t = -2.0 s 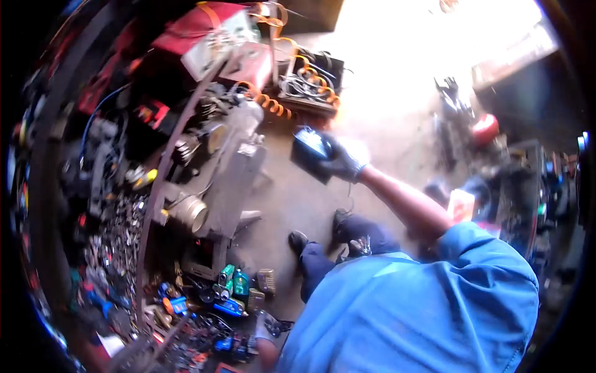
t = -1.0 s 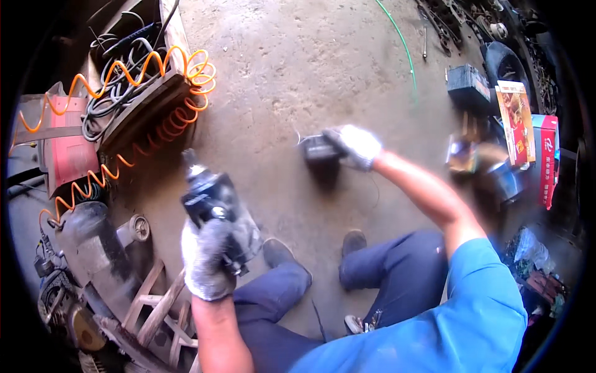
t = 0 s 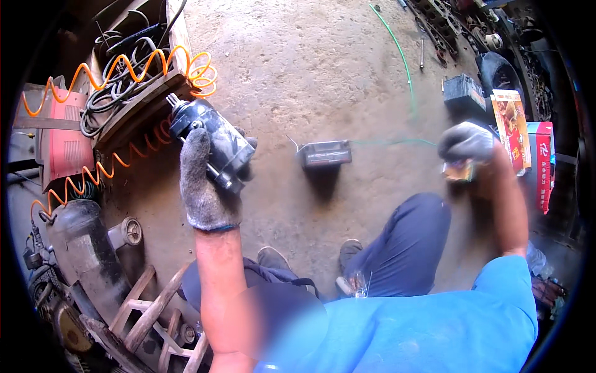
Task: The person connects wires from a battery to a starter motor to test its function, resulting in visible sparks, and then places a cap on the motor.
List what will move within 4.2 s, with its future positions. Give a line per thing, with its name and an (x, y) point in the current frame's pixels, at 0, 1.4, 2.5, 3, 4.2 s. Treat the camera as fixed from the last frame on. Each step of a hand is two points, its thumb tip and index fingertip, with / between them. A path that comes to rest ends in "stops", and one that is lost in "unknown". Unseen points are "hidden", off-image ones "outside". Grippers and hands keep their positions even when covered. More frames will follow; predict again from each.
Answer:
black and silver starter motor: (212, 142) (261, 160) (286, 167) (285, 165) (244, 151)
green battery wire: (396, 142) (361, 148) hidden hidden (288, 133)
left hand: (187, 134)/(213, 121) (243, 154)/(265, 141) (296, 164)/(293, 144) (298, 167)/(284, 144) (222, 131)/(240, 130)
right hand: (448, 157)/(441, 155) (311, 169)/(306, 160) (316, 177)/(304, 141) (309, 175)/(305, 171) (291, 182)/(288, 179)

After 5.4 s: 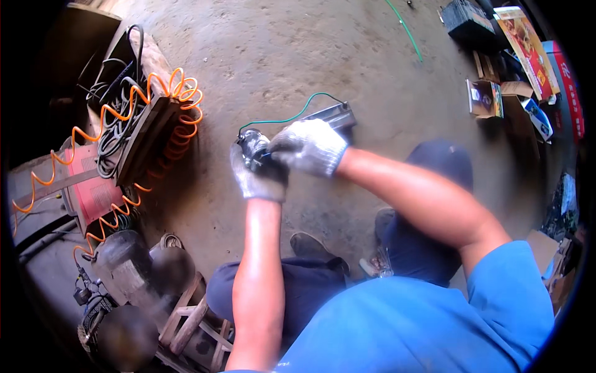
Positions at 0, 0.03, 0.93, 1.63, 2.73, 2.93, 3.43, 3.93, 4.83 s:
black and silver starter motor: (260, 152) (260, 151) (261, 146) (270, 142) (261, 140) (261, 139) (259, 137) (255, 137) (258, 131)
green battery wire: (296, 117) (299, 116) (301, 114) (308, 120) (307, 86) (308, 85) (305, 79) (302, 79) (307, 73)
thin grey battery wire: (267, 155) (268, 154) hidden hidden hidden hidden hidden (300, 121) hidden
left hand: (233, 145)/(249, 141) (234, 145)/(249, 140) (240, 141)/(254, 137) (244, 142)/(259, 125) (254, 128)/(258, 134) (252, 128)/(255, 136) (258, 123)/(253, 137) (260, 122)/(248, 140) (271, 122)/(248, 132)
right hand: (279, 157)/(275, 150) (279, 157)/(274, 151) (280, 161)/(276, 158) (283, 158)/(280, 154) (295, 146)/(292, 139) (295, 147)/(294, 140) (296, 150)/(295, 144) (290, 148)/(293, 141) (293, 150)/(300, 145)

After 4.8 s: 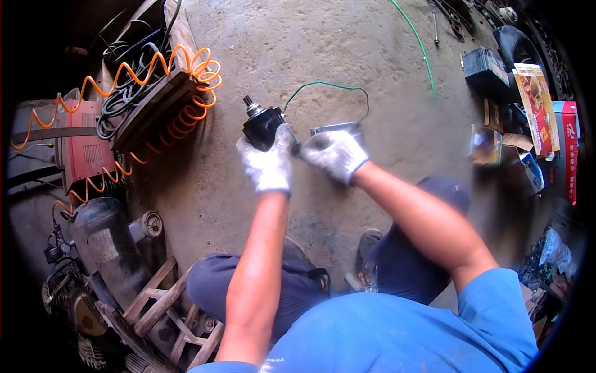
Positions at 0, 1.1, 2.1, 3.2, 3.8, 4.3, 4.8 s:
black and silver starter motor: (270, 130) (259, 136) (251, 132) (261, 151) (260, 143) (262, 142) (268, 150)
green battery wire: (331, 85) (299, 129) hidden (276, 130) (279, 128) hidden hidden
left hand: (286, 124)/(259, 128) (254, 125)/(260, 123) (236, 139)/(252, 126) (252, 140)/(264, 131) (267, 130)/(266, 122) (269, 138)/(267, 119) (272, 141)/(265, 121)
right hand: (300, 155)/(307, 152) (305, 148)/(302, 146) (282, 137)/(288, 111) (282, 137)/(278, 134) (286, 137)/(288, 143) (288, 140)/(282, 114) (285, 134)/(279, 129)

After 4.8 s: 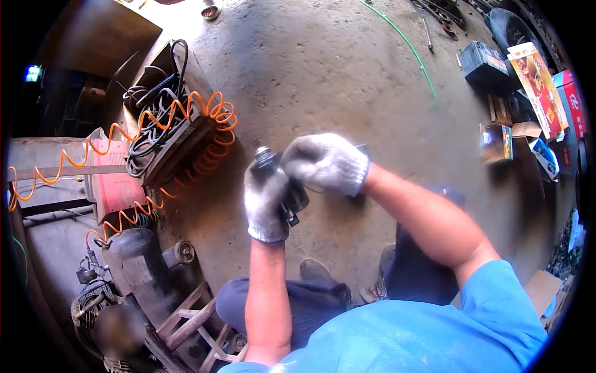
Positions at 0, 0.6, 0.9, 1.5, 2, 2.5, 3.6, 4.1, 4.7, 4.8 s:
black and silver starter motor: (279, 182) hidden hidden hidden (269, 177) (267, 172) (279, 180) (285, 178) stops
green battery wire: hidden hidden hidden hidden (293, 149) (306, 149) (311, 149) (326, 151) (320, 147) (322, 146)
left hand: (281, 175)/(275, 157) (276, 167)/(266, 153) (268, 165)/(265, 155) (276, 166)/(279, 157) (255, 151)/(262, 158) (243, 155)/(255, 154) (261, 163)/(269, 171) (274, 161)/(283, 165) (267, 161)/(276, 167) (268, 160)/(277, 166)
right hand: (291, 168)/(287, 163) (290, 178)/(287, 166) (288, 173)/(287, 164) (289, 174)/(290, 168) (316, 193)/(305, 179) (333, 197)/(333, 190) (315, 187)/(313, 180) (313, 183)/(311, 178) stops

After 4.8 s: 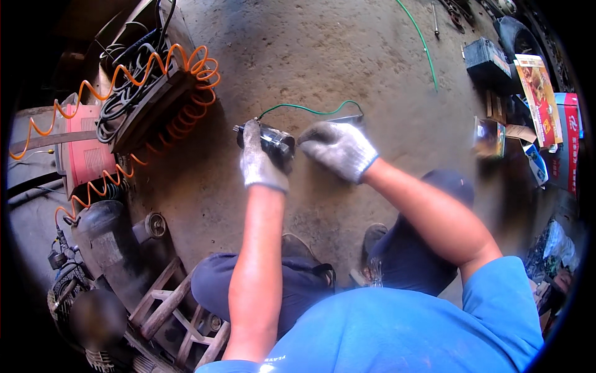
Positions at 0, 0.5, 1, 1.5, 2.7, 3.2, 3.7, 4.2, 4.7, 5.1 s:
black and silver starter motor: (267, 142) (271, 141) (272, 142) (273, 143) (262, 147) (258, 149) (264, 150) (261, 145) (259, 98) (259, 98)
green battery wire: (315, 112) (320, 112) (322, 113) (323, 113) (315, 110) (310, 111) (314, 111) (312, 111) (300, 99) (300, 99)
thin grey battery wire: hidden hidden hidden hidden (319, 138) (314, 133) (314, 126) (319, 126) (323, 126) (318, 130)
left hand: (251, 123)/(261, 130) (259, 122)/(271, 128) (262, 122)/(271, 129) (268, 123)/(274, 131) (241, 122)/(254, 134) (241, 124)/(251, 139) (246, 126)/(260, 133) (250, 127)/(265, 134) (213, 141)/(209, 139) (224, 118)/(205, 123)
right hand: (305, 148)/(303, 143) (301, 149)/(296, 145) (300, 148)/(299, 148) (299, 148)/(300, 150) (300, 170)/(300, 168) (300, 172)/(290, 165) (294, 151)/(294, 145) (293, 154)/(293, 149) (311, 156)/(310, 152) (319, 160)/(318, 154)

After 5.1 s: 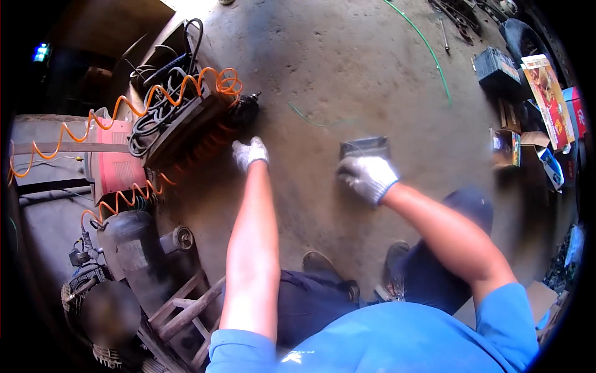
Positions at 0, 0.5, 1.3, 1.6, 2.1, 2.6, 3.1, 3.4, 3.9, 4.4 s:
black and silver starter motor: (244, 110) (246, 103) (279, 148) (286, 151) (280, 154) stops
green battery wire: (321, 124) (321, 124) (287, 122) (292, 147) (289, 150) (291, 149) (291, 150) (291, 150) (332, 140) (338, 138)
thin grey battery wire: (343, 151) (354, 158) hidden hidden hidden hidden hidden hidden hidden hidden
left hand: (255, 140)/(237, 144) (255, 113)/(239, 95) (290, 153)/(283, 151) (296, 153)/(286, 155) (289, 155)/(273, 148) (291, 156)/(270, 149) (288, 157)/(269, 148) (281, 157)/(273, 150) stops
right hand: (344, 179)/(343, 174) (357, 209)/(352, 199) (301, 130)/(307, 123) (302, 145)/(307, 142) (301, 150)/(305, 147) (300, 150)/(304, 147) (299, 152)/(301, 148) (296, 153)/(300, 148) (284, 149)/(291, 148) (284, 148)/(293, 148)

